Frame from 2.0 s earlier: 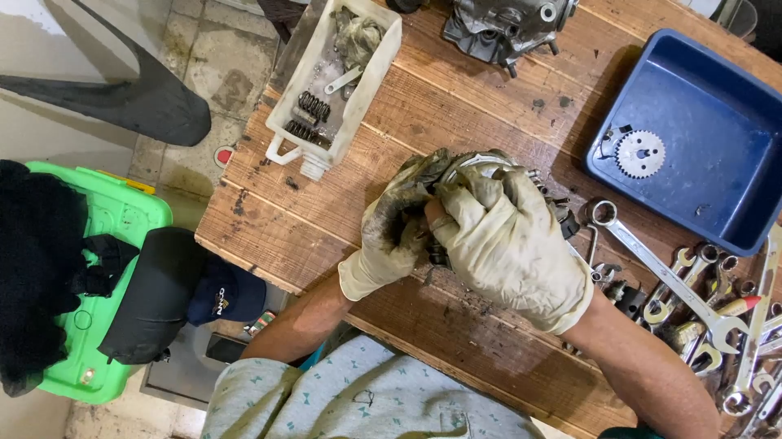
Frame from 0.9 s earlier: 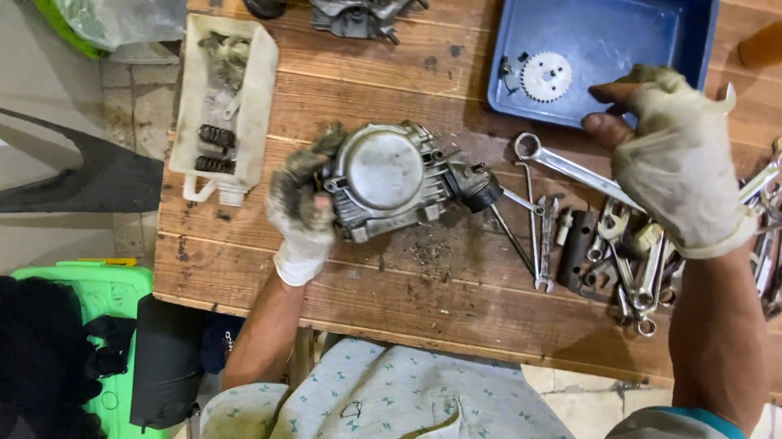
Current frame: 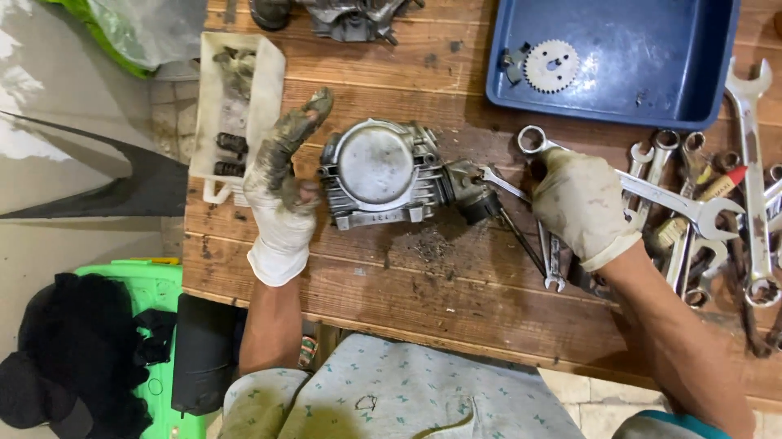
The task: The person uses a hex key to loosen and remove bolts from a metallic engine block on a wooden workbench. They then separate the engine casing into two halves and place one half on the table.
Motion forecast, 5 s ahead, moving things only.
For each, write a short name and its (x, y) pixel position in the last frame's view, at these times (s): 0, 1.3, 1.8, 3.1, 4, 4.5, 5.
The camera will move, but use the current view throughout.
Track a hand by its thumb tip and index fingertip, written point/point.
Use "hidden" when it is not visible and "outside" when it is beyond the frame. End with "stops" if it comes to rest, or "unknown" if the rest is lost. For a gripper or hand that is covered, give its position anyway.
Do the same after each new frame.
L-shaped metal hex key: (540, 226) (505, 150) (502, 141) (471, 179) (457, 173) (473, 183) (463, 151)
left hand: (335, 185)/(324, 123) (454, 178)/(462, 158) (444, 169)/(455, 150) (426, 167)/(458, 154) (417, 165)/(448, 161) (439, 171)/(443, 165) (437, 119)/(448, 80)
right hand: (538, 176)/(549, 177) (495, 146)/(527, 115) (491, 136)/(523, 97) (519, 191)/(496, 136) (501, 173)/(491, 110) (479, 200)/(468, 173) (491, 134)/(486, 135)

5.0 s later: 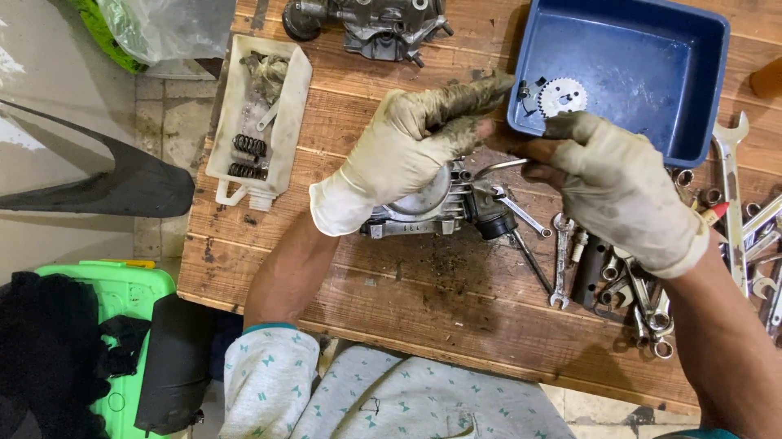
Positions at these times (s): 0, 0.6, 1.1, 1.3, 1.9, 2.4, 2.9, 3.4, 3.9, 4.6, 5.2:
L-shaped metal hex key: (519, 162) (556, 131) (539, 104) (554, 119) (519, 217) (540, 174) (562, 147) (556, 136) (538, 175) (504, 220) (535, 174)
left hand: (491, 131)/(504, 97) (498, 167)/(508, 148) (500, 166)/(478, 180) (503, 170)/(491, 179) (498, 178)/(499, 168) (501, 183)/(501, 168) (498, 174)/(449, 156) (500, 177)/(509, 159) (495, 171)/(449, 176) (489, 170)/(499, 159) (489, 175)/(500, 158)
right hand: (533, 150)/(525, 151) (533, 139)/(500, 137) (521, 140)/(496, 133) (533, 137)/(508, 132) (497, 222)/(491, 197) (531, 171)/(513, 157) (523, 157)/(498, 144) (535, 150)/(496, 146) (532, 167)/(509, 165) (498, 228)/(480, 212) (512, 179)/(502, 164)

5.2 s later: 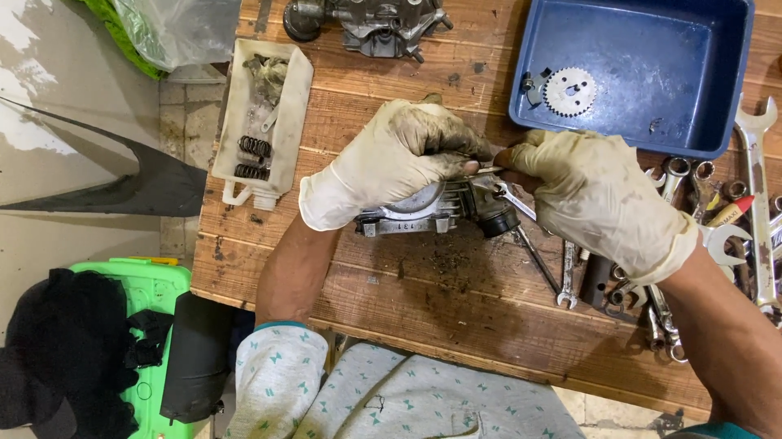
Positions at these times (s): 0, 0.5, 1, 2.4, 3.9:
L-shaped metal hex key: (532, 167) (548, 136) (533, 167) (518, 194) (532, 215)
left hand: (481, 169)/(493, 151) (485, 167)/(490, 157) (484, 167)/(491, 164) (479, 174)/(485, 174) (442, 198)/(475, 136)
right hand: (509, 173)/(499, 158) (553, 156)/(510, 162) (517, 165)/(490, 146) (508, 204)/(498, 199) (515, 240)/(520, 225)

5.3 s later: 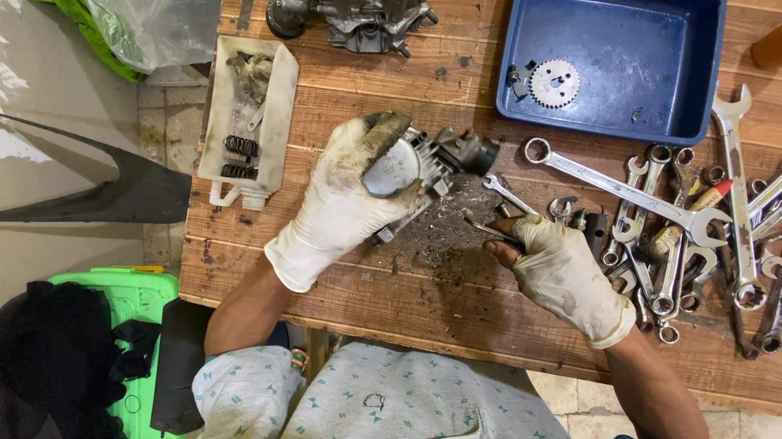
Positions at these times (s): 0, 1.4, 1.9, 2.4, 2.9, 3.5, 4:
silver engine block with round cover: (403, 173) (385, 178) (387, 184) (395, 186) stops
L-shaped metal hex key: (503, 237) (442, 237) (457, 201) (474, 226) (463, 219) (470, 176) (466, 168)
left hand: (425, 195)/(402, 123) (379, 145)/(383, 125) (370, 179)/(360, 142) (406, 240)/(398, 213) (410, 242)/(407, 224) stops
right hand: (489, 246)/(487, 233) (444, 241)/(444, 194) (450, 220)/(446, 172) (495, 221)/(480, 205) (492, 208)/(447, 206) (494, 181)/(431, 194) (481, 164)/(425, 186)

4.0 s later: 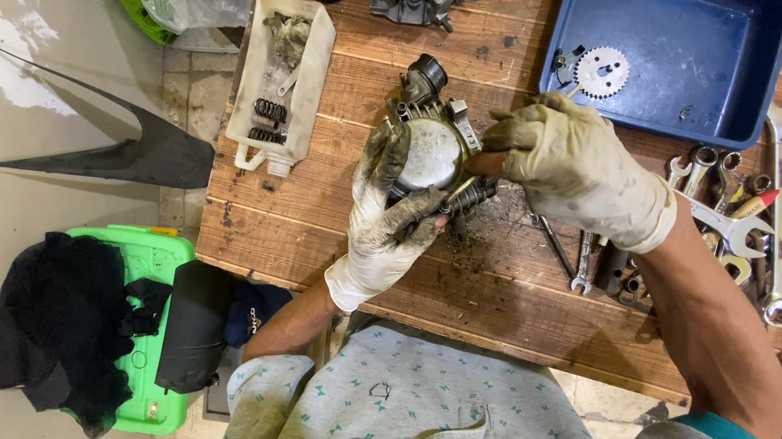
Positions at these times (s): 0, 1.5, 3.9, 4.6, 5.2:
L-shaped metal hex key: (510, 144) (490, 225) (486, 221) stops
left hand: (440, 213)/(444, 196) (448, 218)/(432, 181) (441, 216)/(443, 199) stops
right hand: (524, 143)/(464, 160) (503, 275)/(498, 253) (537, 259)/(489, 216) (531, 261)/(486, 210) (528, 263)/(490, 212)

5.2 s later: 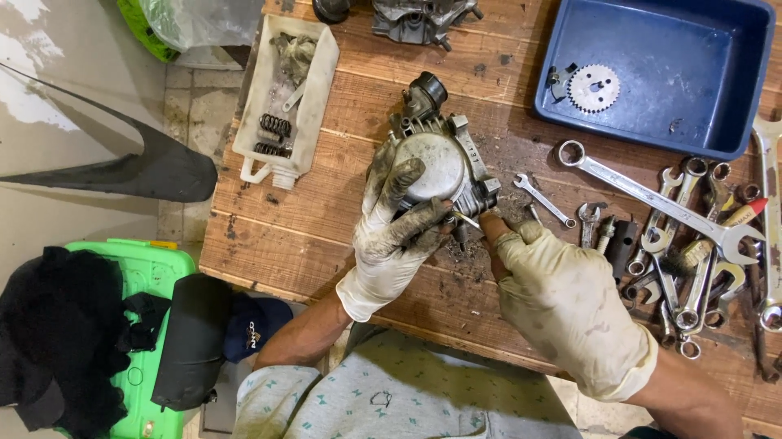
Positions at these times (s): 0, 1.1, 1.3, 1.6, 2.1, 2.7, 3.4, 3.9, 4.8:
L-shaped metal hex key: (486, 229) (527, 232) (514, 237) (510, 240) (510, 238) (511, 242) (515, 241) hidden hidden
left hand: (443, 222)/(446, 207) (434, 195)/(406, 117) (431, 198)/(405, 127) (432, 198)/(407, 126) (430, 196)/(409, 129) (430, 195)/(412, 130) (441, 196)/(417, 117) (433, 207)/(408, 126) (417, 236)/(384, 168)
right hand: (529, 270)/(491, 221) (521, 251)/(521, 234) (525, 249)/(515, 229) (529, 259)/(509, 228) (524, 263)/(510, 229) (517, 236)/(522, 215) (528, 220)/(536, 193) (472, 224)/(477, 173) (466, 227)/(471, 186)

